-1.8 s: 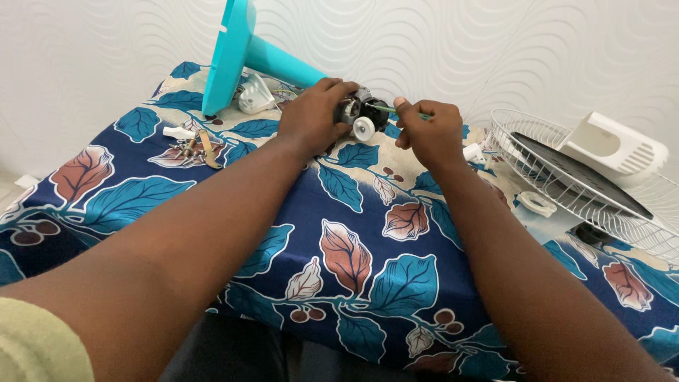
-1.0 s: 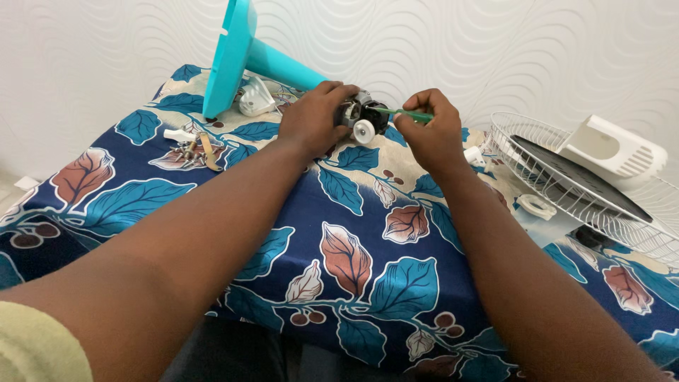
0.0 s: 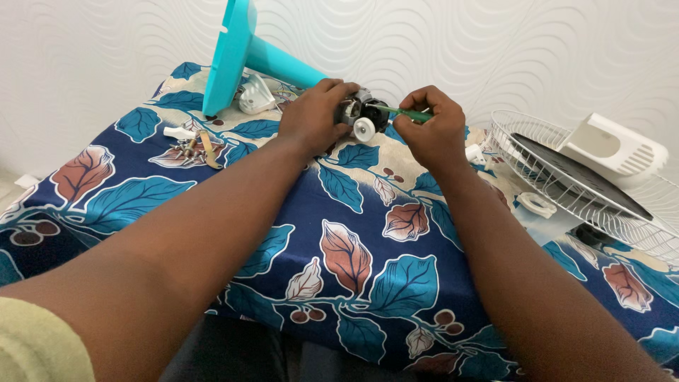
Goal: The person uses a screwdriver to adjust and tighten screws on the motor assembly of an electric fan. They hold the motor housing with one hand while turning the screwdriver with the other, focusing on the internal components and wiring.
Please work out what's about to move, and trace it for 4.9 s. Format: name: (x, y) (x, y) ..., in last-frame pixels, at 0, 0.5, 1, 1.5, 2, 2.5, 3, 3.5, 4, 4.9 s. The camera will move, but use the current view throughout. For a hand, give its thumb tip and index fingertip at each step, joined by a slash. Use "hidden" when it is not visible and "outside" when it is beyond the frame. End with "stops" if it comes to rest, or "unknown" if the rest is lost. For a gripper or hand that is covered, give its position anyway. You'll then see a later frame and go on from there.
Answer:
right hand: (403, 117)/(405, 107) (399, 111)/(405, 108) (395, 115)/(399, 107) (398, 107)/(400, 108) (403, 120)/(402, 109) (394, 115)/(398, 108) (390, 107)/(398, 114) (399, 119)/(405, 109) (398, 118)/(401, 111) (397, 119)/(388, 111)

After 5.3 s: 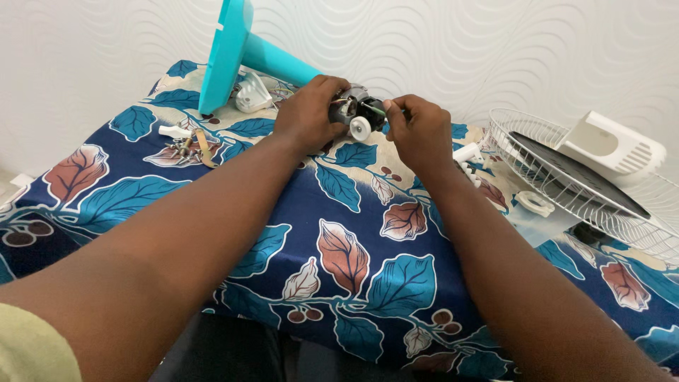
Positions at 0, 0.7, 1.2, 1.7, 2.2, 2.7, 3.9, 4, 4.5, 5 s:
green screwdriver: (381, 110) (399, 113) (399, 113) (400, 118) (392, 106) (397, 112) stops
right hand: (387, 104)/(388, 111) (393, 119)/(394, 109) (393, 118)/(391, 108) (383, 110)/(389, 109) (401, 107)/(399, 110) (395, 120)/(393, 105) (387, 116)/(387, 105) stops

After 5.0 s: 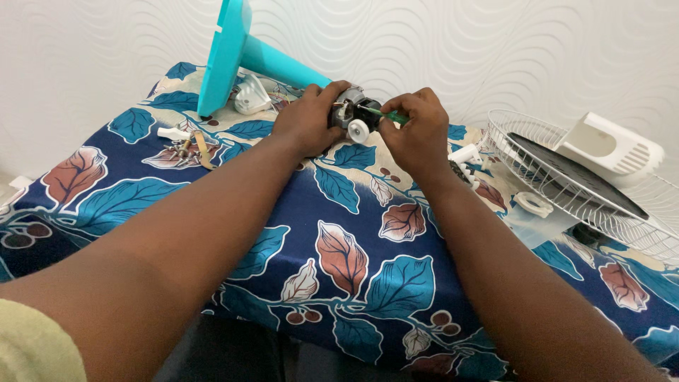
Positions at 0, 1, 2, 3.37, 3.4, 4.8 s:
green screwdriver: (390, 116) (370, 110) (367, 111) (384, 117) (385, 117) (400, 88)
right hand: (384, 119)/(386, 110) (377, 109)/(378, 114) (375, 111)/(378, 124) (373, 115)/(381, 111) (373, 115)/(380, 112) (398, 95)/(391, 117)

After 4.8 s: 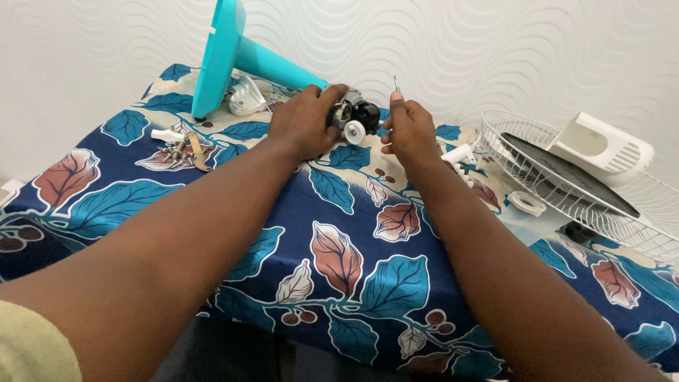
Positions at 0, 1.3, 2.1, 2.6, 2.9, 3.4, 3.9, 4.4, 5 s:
green screwdriver: (396, 88) (378, 113) (382, 115) (383, 117) (382, 116) (384, 117) (368, 110) (400, 95) (407, 96)
right hand: (394, 95)/(387, 118) (380, 118)/(384, 115) (378, 114)/(381, 113) (377, 115)/(382, 114) (375, 115)/(380, 112) (375, 115)/(380, 112) (376, 111)/(380, 114) (378, 104)/(390, 125) (376, 111)/(392, 115)

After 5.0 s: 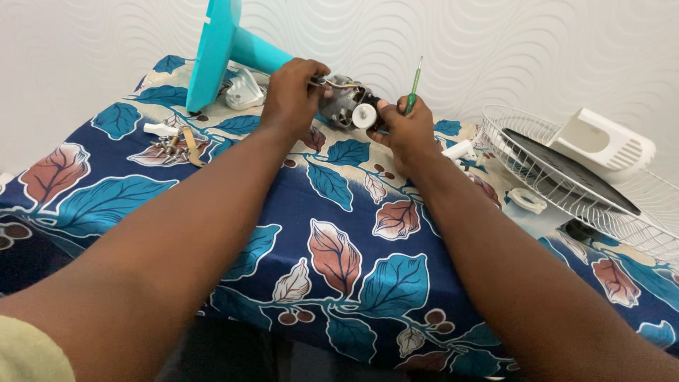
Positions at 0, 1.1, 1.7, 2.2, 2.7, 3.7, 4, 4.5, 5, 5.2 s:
green screwdriver: (414, 88) (396, 92) (393, 92) (393, 94) (393, 97) (400, 95) (410, 92) (400, 91) (383, 101) (385, 100)
fan motor on teal stand: (342, 103) (342, 102) (343, 101) (356, 107) stops
flat brass link arm: (192, 146) (192, 146) (192, 146) (192, 146) (192, 146) (258, 117) (299, 110) (356, 100) (357, 105) (360, 104)
left hand: (323, 88)/(325, 72) (320, 74)/(319, 61) (313, 68)/(302, 55) (306, 106)/(298, 104) (218, 112)/(209, 106) (257, 60)/(263, 82) (335, 61)/(335, 67) (334, 95)/(342, 79) (338, 100)/(338, 101) (343, 99)/(342, 100)
right hand: (381, 103)/(398, 107) (380, 111)/(376, 117) (379, 100)/(385, 125) (381, 99)/(383, 127) (380, 102)/(381, 127) (386, 96)/(389, 123) (395, 94)/(398, 120) (387, 100)/(377, 108) (365, 115)/(368, 104) (364, 113)/(370, 106)

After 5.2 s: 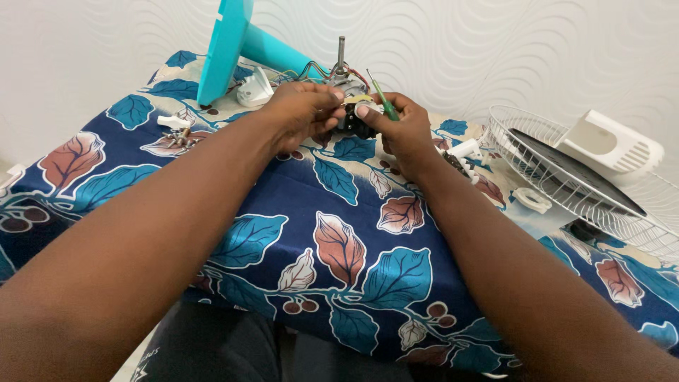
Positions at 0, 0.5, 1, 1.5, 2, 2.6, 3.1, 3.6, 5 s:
green screwdriver: (383, 98) (383, 97) (383, 98) (381, 93) (387, 86) (393, 75) (388, 81) (385, 89) (388, 82)
flat brass link arm: (356, 100) (358, 100) (356, 100) (357, 100) (359, 91) (362, 93) (352, 103) (351, 108) (316, 52)
left hand: (342, 96)/(340, 97) (339, 97)/(341, 99) (339, 97)/(342, 96) (340, 98)/(341, 97) (348, 86)/(348, 83) (352, 94)/(350, 105) (340, 101)/(332, 109) (342, 106)/(335, 113) (320, 60)/(318, 87)
right hand: (361, 110)/(368, 103) (361, 109)/(368, 104) (361, 109)/(367, 106) (369, 105)/(369, 101) (376, 96)/(373, 102) (396, 85)/(385, 104) (382, 95)/(379, 102) (376, 108)/(372, 104) (381, 98)/(378, 105)

